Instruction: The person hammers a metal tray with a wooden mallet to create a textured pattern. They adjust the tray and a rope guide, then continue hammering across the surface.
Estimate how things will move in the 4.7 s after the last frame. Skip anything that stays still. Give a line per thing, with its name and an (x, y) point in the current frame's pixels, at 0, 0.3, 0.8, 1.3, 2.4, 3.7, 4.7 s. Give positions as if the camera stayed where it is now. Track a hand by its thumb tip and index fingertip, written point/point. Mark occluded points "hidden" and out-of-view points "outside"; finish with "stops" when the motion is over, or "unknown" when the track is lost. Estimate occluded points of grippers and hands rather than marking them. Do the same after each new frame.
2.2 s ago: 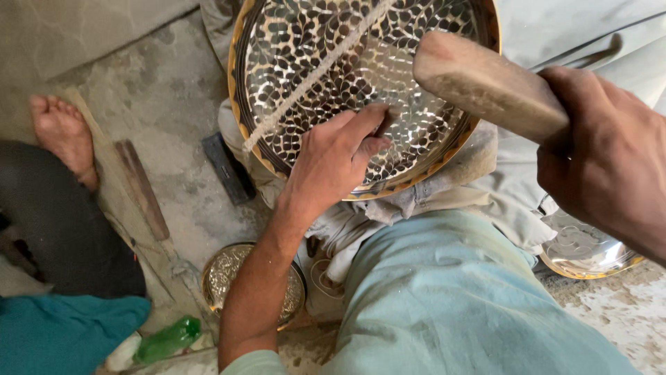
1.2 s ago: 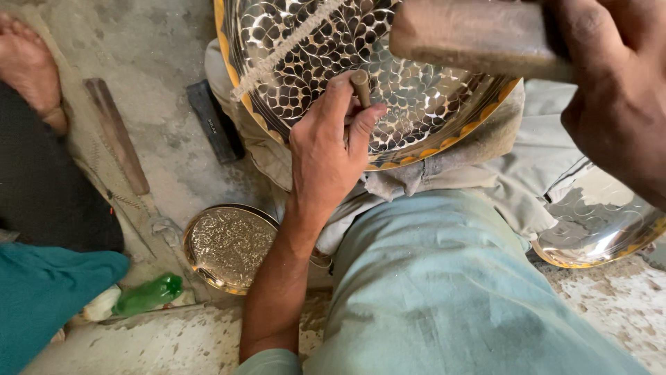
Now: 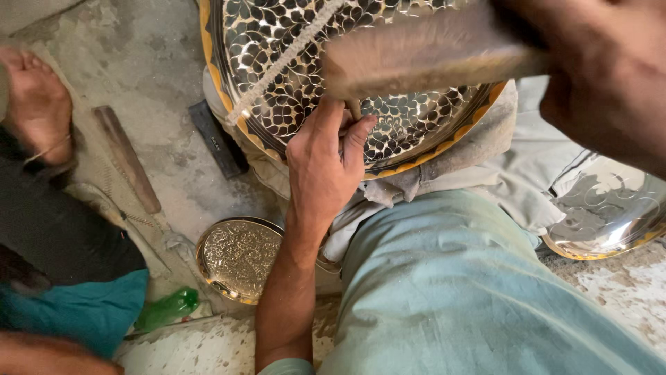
wooden mallet: (463, 47) (467, 26) (517, 9) (489, 52) (519, 16) (463, 6) (415, 38)
small metal punch: (354, 108) (353, 104) (360, 100) (367, 101) (365, 95) (337, 123) (343, 121)
left hand: (374, 118)/(354, 96) (373, 118)/(352, 98) (377, 115)/(358, 90) (382, 112)/(369, 87) (382, 112)/(360, 80) (366, 122)/(340, 123) (370, 118)/(344, 120)
right hand: (563, 50)/(511, 5) (532, 52)/(503, 21) (564, 51)/(512, 2) (580, 52)/outside (608, 29)/outside outside (501, 6)/outside

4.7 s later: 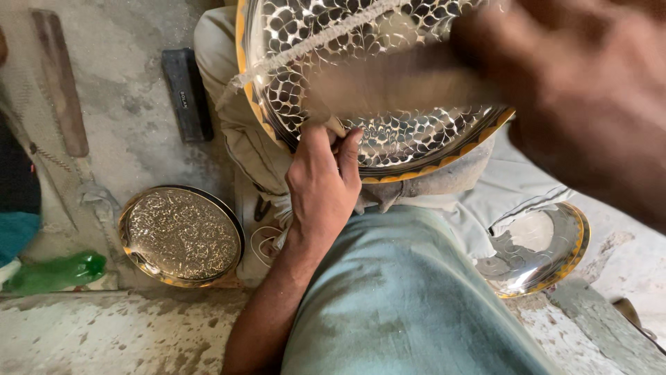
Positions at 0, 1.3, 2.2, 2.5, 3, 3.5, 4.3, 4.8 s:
wooden mallet: (432, 77) (443, 75) (468, 53) (476, 76) (441, 57) (388, 57) (398, 48) (400, 74)
small metal punch: (335, 127) (340, 126) (341, 109) (322, 123) (327, 130) (328, 130) (332, 129) (337, 134)
left hand: (362, 132)/(337, 126) (361, 134)/(334, 112) (361, 128)/(337, 104) (346, 127)/(328, 124) (353, 136)/(329, 125) (355, 135)/(332, 132) (361, 137)/(334, 136) (362, 138)/(336, 129)
right hand: (506, 77)/(461, 23) (507, 73)/(460, 18) (513, 89)/(506, 10) (558, 103)/(511, 36) (504, 78)/(482, 18) (441, 60)/outside (463, 68)/(444, 19) (450, 86)/(439, 40)

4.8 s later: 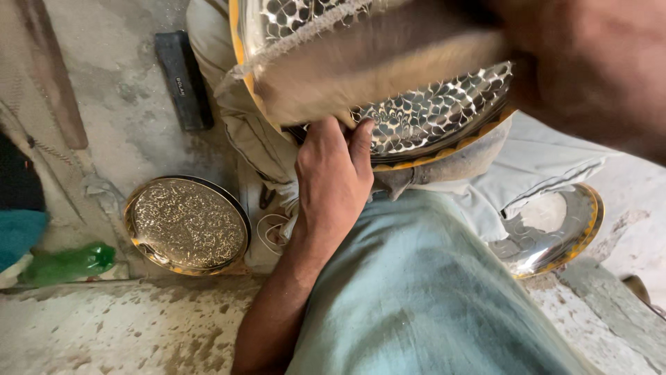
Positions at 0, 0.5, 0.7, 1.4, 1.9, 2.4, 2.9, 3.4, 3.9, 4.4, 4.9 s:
wooden mallet: (416, 54) (445, 58) (456, 58) (427, 44) (539, 78) (540, 74) (518, 40) (495, 87) (517, 51) (490, 94) (565, 21)
small metal punch: (347, 121) (349, 121) (347, 117) (341, 121) (350, 101) (376, 99) (368, 98) (368, 101) (371, 97) (372, 102) (363, 94)
left hand: (373, 124)/(345, 115) (372, 124)/(345, 107) (371, 124)/(341, 101) (367, 129)/(339, 121) (372, 127)/(353, 108) (388, 126)/(373, 98) (382, 124)/(365, 105) (380, 126)/(371, 88) (381, 124)/(370, 95) (382, 123)/(373, 86) (378, 118)/(366, 95)
right hand: (471, 65)/(460, 14) (534, 80)/(486, 23) (547, 82)/(487, 29) (508, 48)/outside (600, 127)/(588, 39) (587, 120)/(580, 32) (548, 123)/(536, 50) (542, 119)/(535, 44) (542, 122)/(547, 72) (546, 116)/(548, 76) (569, 97)/outside

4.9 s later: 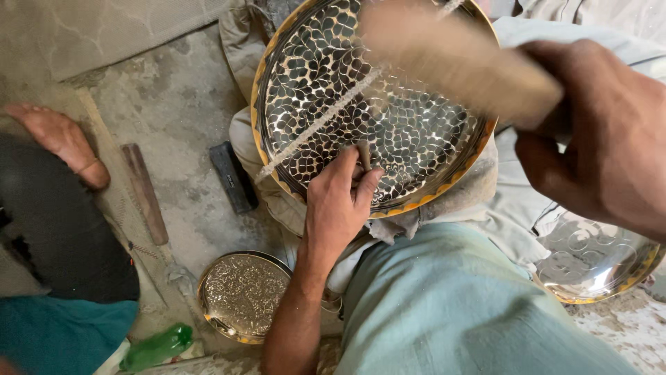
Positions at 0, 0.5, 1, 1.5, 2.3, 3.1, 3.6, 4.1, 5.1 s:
wooden mallet: (489, 75) (539, 99) (531, 64) (545, 131) (526, 165) (552, 152) (515, 175) (592, 116) (523, 131)
small metal punch: (364, 155) (262, 190) (261, 189) (410, 158) (416, 159) (416, 161) (416, 164) (412, 159) (401, 162)
left hand: (381, 170)/(367, 156) (294, 188)/(276, 181) (277, 192)/(255, 180) (420, 177)/(411, 147) (420, 179)/(412, 155) (415, 182)/(414, 156) (412, 182)/(417, 157) (418, 180)/(416, 153) (409, 179)/(405, 152)
right hand: (517, 124)/(520, 49) (499, 148)/(535, 111) (499, 126)/(531, 95) (563, 176)/(573, 100) (546, 195)/(547, 138) (549, 207)/(565, 144) (552, 207)/(554, 144) (546, 183)/(557, 128) (536, 171)/(539, 114)

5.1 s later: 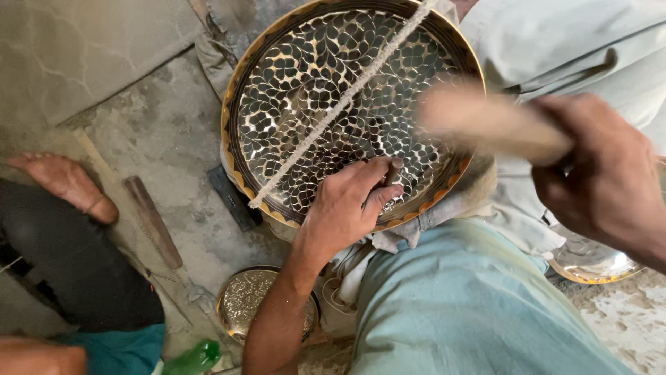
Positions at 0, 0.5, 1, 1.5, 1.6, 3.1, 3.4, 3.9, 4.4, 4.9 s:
wooden mallet: (515, 129) (547, 111) (514, 163) (520, 153) (533, 155) (580, 85) (502, 138) (505, 124) (528, 99) (502, 135)
right hand: (533, 169)/(529, 111) (517, 167)/(544, 111) (546, 189)/(542, 141) (557, 170)/(555, 123) (567, 166)/(549, 127) (542, 152)/(550, 83) (547, 150)/(516, 103) (532, 149)/(516, 101) (554, 145)/(531, 95) (541, 156)/(530, 106)

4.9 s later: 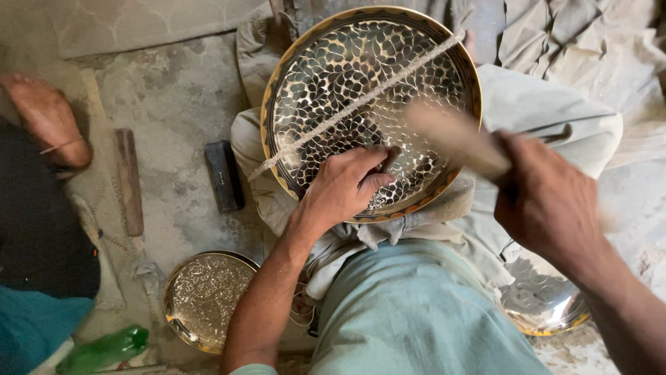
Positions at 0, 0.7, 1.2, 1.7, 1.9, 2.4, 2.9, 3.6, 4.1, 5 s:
wooden mallet: (479, 153) (535, 112) (532, 148) (462, 98) (434, 127) (414, 162) (509, 117) (472, 131) (553, 126) (514, 181)
small metal punch: (387, 159) (398, 154) (350, 157) (356, 167) (360, 176) (361, 171) (363, 165) (382, 160) (384, 149) (418, 166)
left hand: (395, 178)/(390, 154) (403, 173)/(399, 150) (377, 164)/(363, 160) (378, 169)/(362, 174) (377, 172)/(362, 174) (372, 178)/(359, 175) (379, 174)/(365, 156) (395, 173)/(380, 155) (397, 169)/(391, 143) (393, 173)/(406, 162)
right hand: (505, 176)/(503, 132) (509, 164)/(522, 126) (529, 183)/(539, 139) (500, 120)/(491, 78) (443, 112)/(429, 103) (467, 156)/(417, 118) (550, 155)/(542, 103) (521, 126)/(509, 101) (522, 189)/(559, 164) (526, 224)/(546, 176)

